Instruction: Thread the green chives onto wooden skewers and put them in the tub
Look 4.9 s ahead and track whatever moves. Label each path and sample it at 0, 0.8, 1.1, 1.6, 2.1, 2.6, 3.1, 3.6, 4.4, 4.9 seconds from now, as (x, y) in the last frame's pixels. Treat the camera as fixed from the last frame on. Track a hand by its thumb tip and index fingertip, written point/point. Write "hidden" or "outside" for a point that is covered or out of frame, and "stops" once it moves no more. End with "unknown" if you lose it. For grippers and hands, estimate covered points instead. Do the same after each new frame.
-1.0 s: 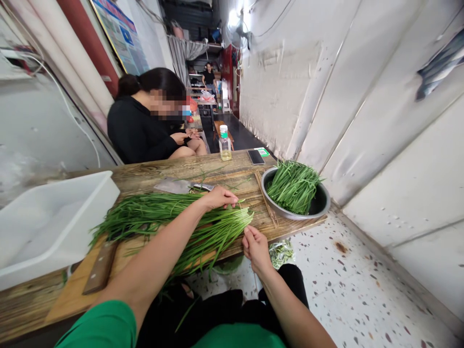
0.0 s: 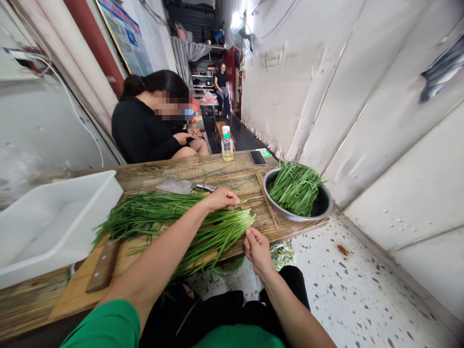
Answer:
left hand: (241, 203)/(240, 205) (241, 205)/(240, 207) (240, 205)/(239, 208) (239, 211)/(240, 212) (210, 197)/(212, 196) (238, 199)/(237, 201) (244, 202)/(242, 205) (243, 203)/(241, 206) stops

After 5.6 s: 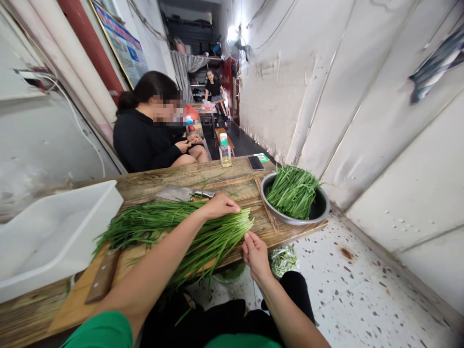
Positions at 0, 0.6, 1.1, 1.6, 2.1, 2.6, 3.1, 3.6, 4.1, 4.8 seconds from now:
right hand: (245, 233)/(242, 237) (245, 233)/(241, 236) (247, 231)/(245, 237) (249, 227)/(247, 236) (249, 228)/(249, 234) (249, 226)/(250, 237) (247, 226)/(249, 224) (247, 224)/(247, 225) stops

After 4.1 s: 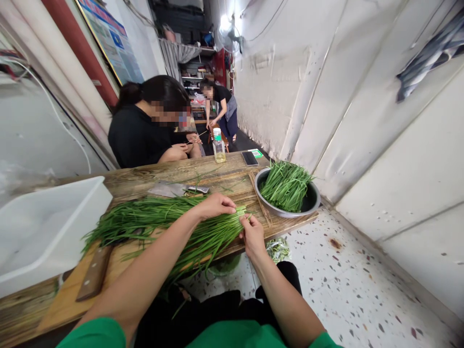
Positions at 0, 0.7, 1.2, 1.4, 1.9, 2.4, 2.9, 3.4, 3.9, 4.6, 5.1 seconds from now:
green chives threaded on a wooden skewer: (211, 233) (212, 234) (212, 234) (211, 235) (210, 236) (208, 229) (201, 219) (223, 179) (356, 251) (294, 242) (245, 241)
left hand: (236, 212)/(237, 212) (236, 213)/(237, 213) (236, 214)/(236, 214) (236, 214)/(237, 214) (235, 213)/(235, 213) (220, 189)/(222, 191) (203, 187)/(203, 177) (185, 187)/(188, 181) (261, 211)/(260, 209) (248, 199)/(249, 197) (251, 201)/(256, 198)
right hand: (241, 217)/(241, 219) (242, 216)/(242, 218) (242, 215)/(241, 218) (242, 216)/(241, 219) (240, 217)/(240, 214) (243, 222)/(239, 224) (234, 199)/(232, 201) (269, 189)/(262, 188) (432, 296)/(423, 278) (341, 283)/(333, 273) (289, 258)/(279, 261)

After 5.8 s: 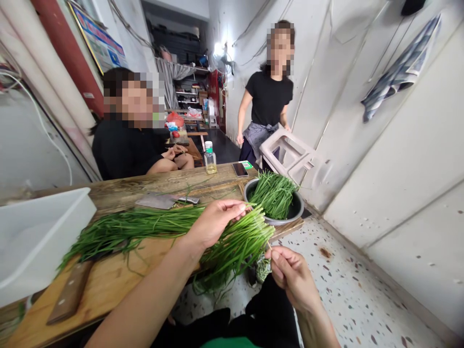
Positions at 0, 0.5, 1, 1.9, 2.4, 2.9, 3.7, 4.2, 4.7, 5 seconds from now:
green chives threaded on a wooden skewer: (235, 244) (235, 243) (237, 244) (246, 234) (218, 243) (101, 281) (68, 295) (63, 304) (71, 293) (74, 292)
left hand: (247, 208)/(250, 214) (247, 209)/(251, 210) (250, 211)/(255, 209) (241, 250)/(249, 235) (156, 331)/(184, 312) unknown
right hand: (274, 253)/(266, 259) (273, 252)/(266, 258) (275, 254)/(268, 261) (283, 254)/(277, 259) (254, 253)/(248, 259) (139, 295)/(136, 303) (132, 301)/(135, 314) (119, 318)/(125, 335) (134, 301)/(137, 318) (136, 299)/(136, 316)

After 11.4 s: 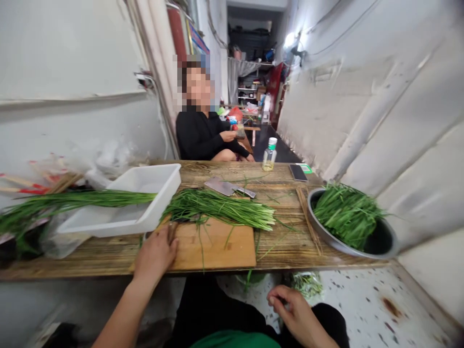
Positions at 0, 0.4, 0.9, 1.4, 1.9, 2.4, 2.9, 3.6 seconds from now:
bare wooden skewer: hidden (312, 226) (307, 221) (315, 285) (305, 291) (303, 287) (294, 267) (290, 265)
right hand: (273, 293)/(270, 302) (319, 247)/(320, 245) (313, 244)/(315, 250) (319, 323)/(322, 333) (305, 334)/(300, 326) (301, 301)/(292, 288) (302, 295)/(293, 284) (298, 291)/(290, 277)

